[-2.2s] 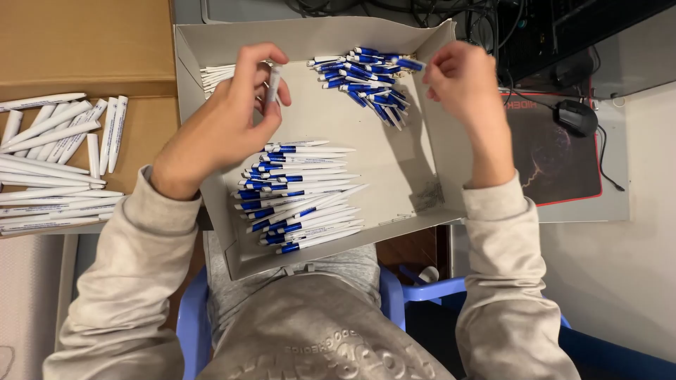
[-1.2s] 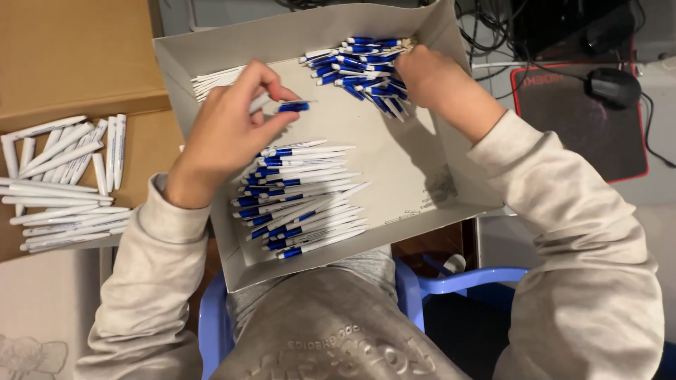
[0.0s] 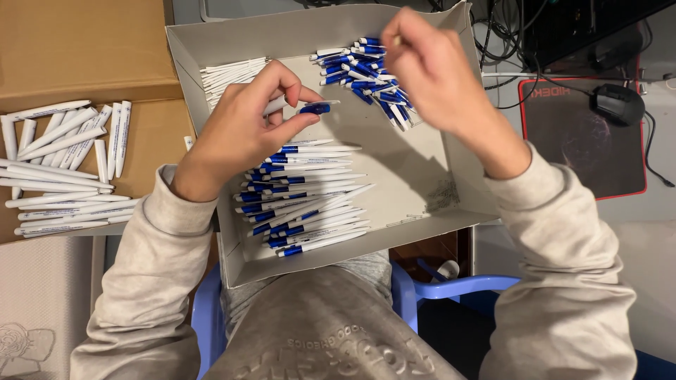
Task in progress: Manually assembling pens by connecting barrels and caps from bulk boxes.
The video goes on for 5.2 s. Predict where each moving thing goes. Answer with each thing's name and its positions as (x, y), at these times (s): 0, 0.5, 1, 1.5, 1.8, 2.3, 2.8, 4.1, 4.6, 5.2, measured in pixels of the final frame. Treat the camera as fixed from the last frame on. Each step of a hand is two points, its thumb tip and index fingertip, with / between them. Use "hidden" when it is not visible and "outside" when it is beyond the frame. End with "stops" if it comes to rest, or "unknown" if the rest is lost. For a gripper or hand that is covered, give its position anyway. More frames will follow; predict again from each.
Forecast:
white pen barrel: (271, 107) (272, 106) (274, 108) (275, 108) (276, 108) (274, 108) (274, 107) (286, 109) stops
blue pen cap with white clip: (315, 108) (318, 104) (315, 109) (320, 107) (317, 109) (319, 106) (315, 106) (339, 78) (342, 87) (339, 100)
left hand: (316, 115)/(287, 106) (315, 115)/(286, 104) (312, 117)/(288, 107) (315, 117)/(286, 108) (312, 118)/(289, 107) (314, 114)/(287, 107) (313, 114)/(287, 106) (305, 105)/(326, 90) (307, 107)/(303, 91) (311, 113)/(303, 94)
right hand: (400, 52)/(393, 56) (334, 100)/(315, 82) (330, 110)/(314, 87) (332, 95)/(323, 73) (330, 100)/(313, 76) (326, 102)/(318, 72) (331, 103)/(315, 94) (341, 84)/(325, 66) (334, 97)/(335, 84) (326, 110)/(324, 96)

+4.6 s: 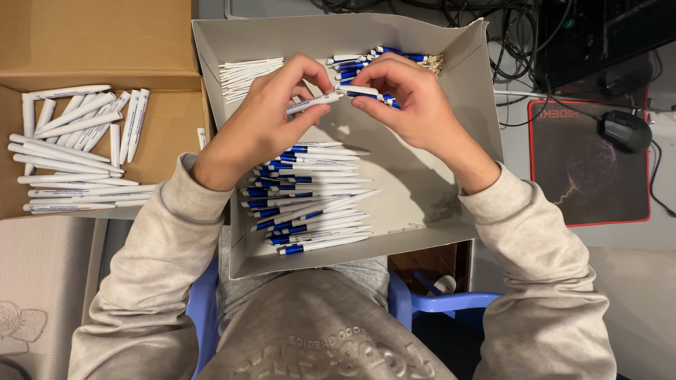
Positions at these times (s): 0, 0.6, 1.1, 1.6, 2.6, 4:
left hand: (327, 108)/(325, 92) (329, 114)/(324, 95) (336, 111)/(338, 101) (333, 104)/(336, 96) (338, 114)/(343, 92) (337, 105)/(337, 112)
right hand: (353, 101)/(355, 88) (344, 113)/(344, 99) (351, 102)/(353, 87) (357, 94)/(353, 89) (353, 96)/(354, 109) (354, 100)/(359, 110)

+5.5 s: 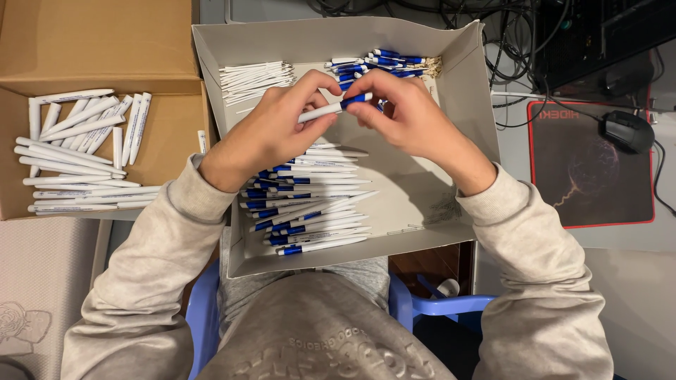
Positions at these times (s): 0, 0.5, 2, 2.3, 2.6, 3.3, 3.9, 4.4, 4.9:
white pen barrel: (313, 114) (311, 112) (325, 97) (347, 103) (370, 111) (406, 82) (403, 97) (398, 105) (386, 130)
blue pen cap with white clip: (356, 100) (357, 95) (367, 81) (382, 59) (400, 43) (403, 26) (423, 39) (427, 45) (369, 77)
left hand: (332, 117)/(338, 96) (321, 118)/(341, 87) (326, 108)/(323, 95) (345, 125)/(348, 117) (293, 100)/(303, 89) (30, 161)/(52, 162) (54, 173)/(69, 172) (74, 170)/(88, 171) (200, 134)/(199, 119)
right hand: (351, 108)/(349, 99) (352, 101)/(352, 98) (375, 57)/(382, 103) (369, 70)/(370, 22) (393, 46)/(385, 16) (413, 8)/(379, 26) (425, 11)/(377, 15) (427, 21)/(374, 7) (399, 22)/(346, 62)

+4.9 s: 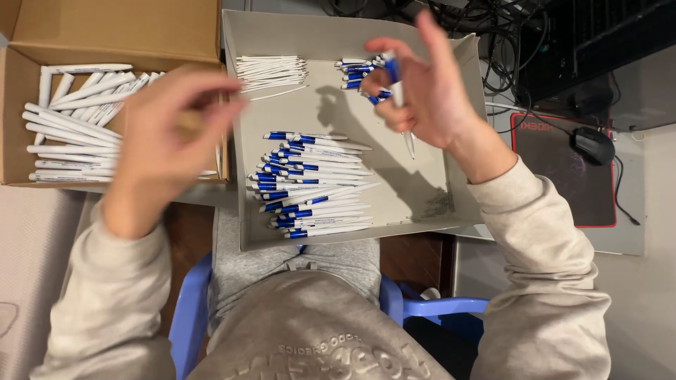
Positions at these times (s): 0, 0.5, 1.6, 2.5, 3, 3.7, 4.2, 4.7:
white pen barrel: (404, 116) (382, 124) (373, 112) (371, 108) (379, 100) (373, 105) stops
blue pen cap with white clip: (392, 68) (346, 113) (327, 113) (326, 108) (330, 109) (319, 109) (317, 103) (325, 111)
left hand: (240, 104)/(240, 89) (350, 121)/(349, 106) (332, 122)/(332, 112) (329, 116)/(328, 101) (328, 110)/(329, 129) (314, 94)/(302, 130) (322, 103)/(326, 98) (325, 103)/(326, 112)
right hand: (428, 17)/(368, 56) (384, 130)/(376, 147) (397, 97)/(410, 136) (393, 93)/(408, 133) (388, 99)/(388, 92) (379, 108)/(385, 103) (382, 107)/(384, 99) (382, 109)/(381, 100)

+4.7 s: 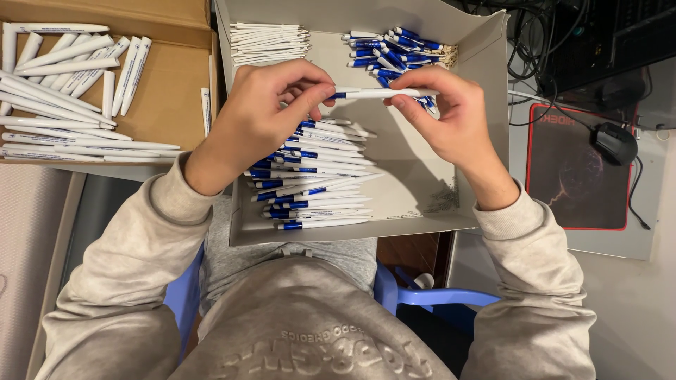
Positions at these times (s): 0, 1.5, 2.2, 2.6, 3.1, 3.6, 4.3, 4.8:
white pen barrel: (387, 93) (372, 102) (369, 109) (370, 106) (371, 105) (384, 92) (373, 100) (386, 103)
blue pen cap with white clip: (331, 95) (327, 64) (343, 62) (343, 60) (346, 65) (343, 61) (352, 52) (358, 49)
left hand: (331, 87)/(331, 97) (328, 82)/(327, 29) (343, 73)/(345, 22) (341, 73)/(346, 19) (345, 78)/(354, 31) (346, 75)/(350, 27) (353, 64)/(360, 19) (364, 62)/(362, 21)
right hand: (395, 96)/(394, 85) (381, 116)/(368, 104) (374, 130)/(364, 126) (377, 127)/(367, 124) (379, 126)/(366, 123) (397, 92)/(366, 97) (379, 121)/(376, 115) (395, 106)/(364, 107)

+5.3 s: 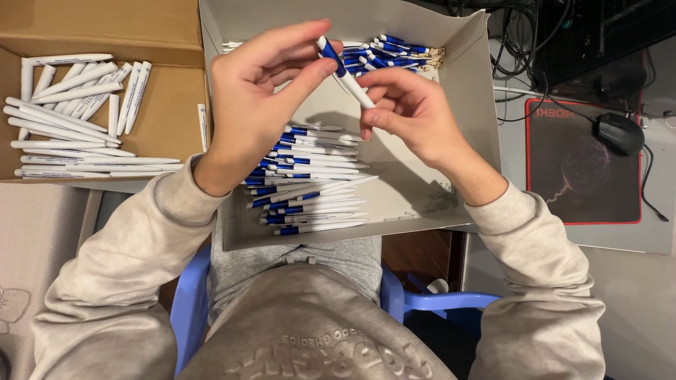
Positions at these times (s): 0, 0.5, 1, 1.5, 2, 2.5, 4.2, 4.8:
white pen barrel: (360, 96) (368, 97) (365, 94) (362, 93) (348, 97) (356, 103) (327, 174) hidden
blue pen cap with white clip: (331, 56) (331, 59) (318, 73) (315, 66) (314, 59) (316, 62) (281, 176) hidden
left hand: (333, 67)/(327, 27) (335, 68)/(316, 28) (321, 83)/(321, 52) (320, 76)/(321, 32) (318, 68)/(316, 18) (323, 68)/(311, 38) (95, 41)/(82, 34) (208, 119)/(188, 109)
right hand: (364, 116)/(357, 85) (366, 110)/(370, 93) (380, 85)/(376, 112) (367, 104)/(369, 105) (357, 122)/(362, 110) (356, 133)/(355, 110) (337, 183)/(321, 171) (355, 158)/(349, 149)

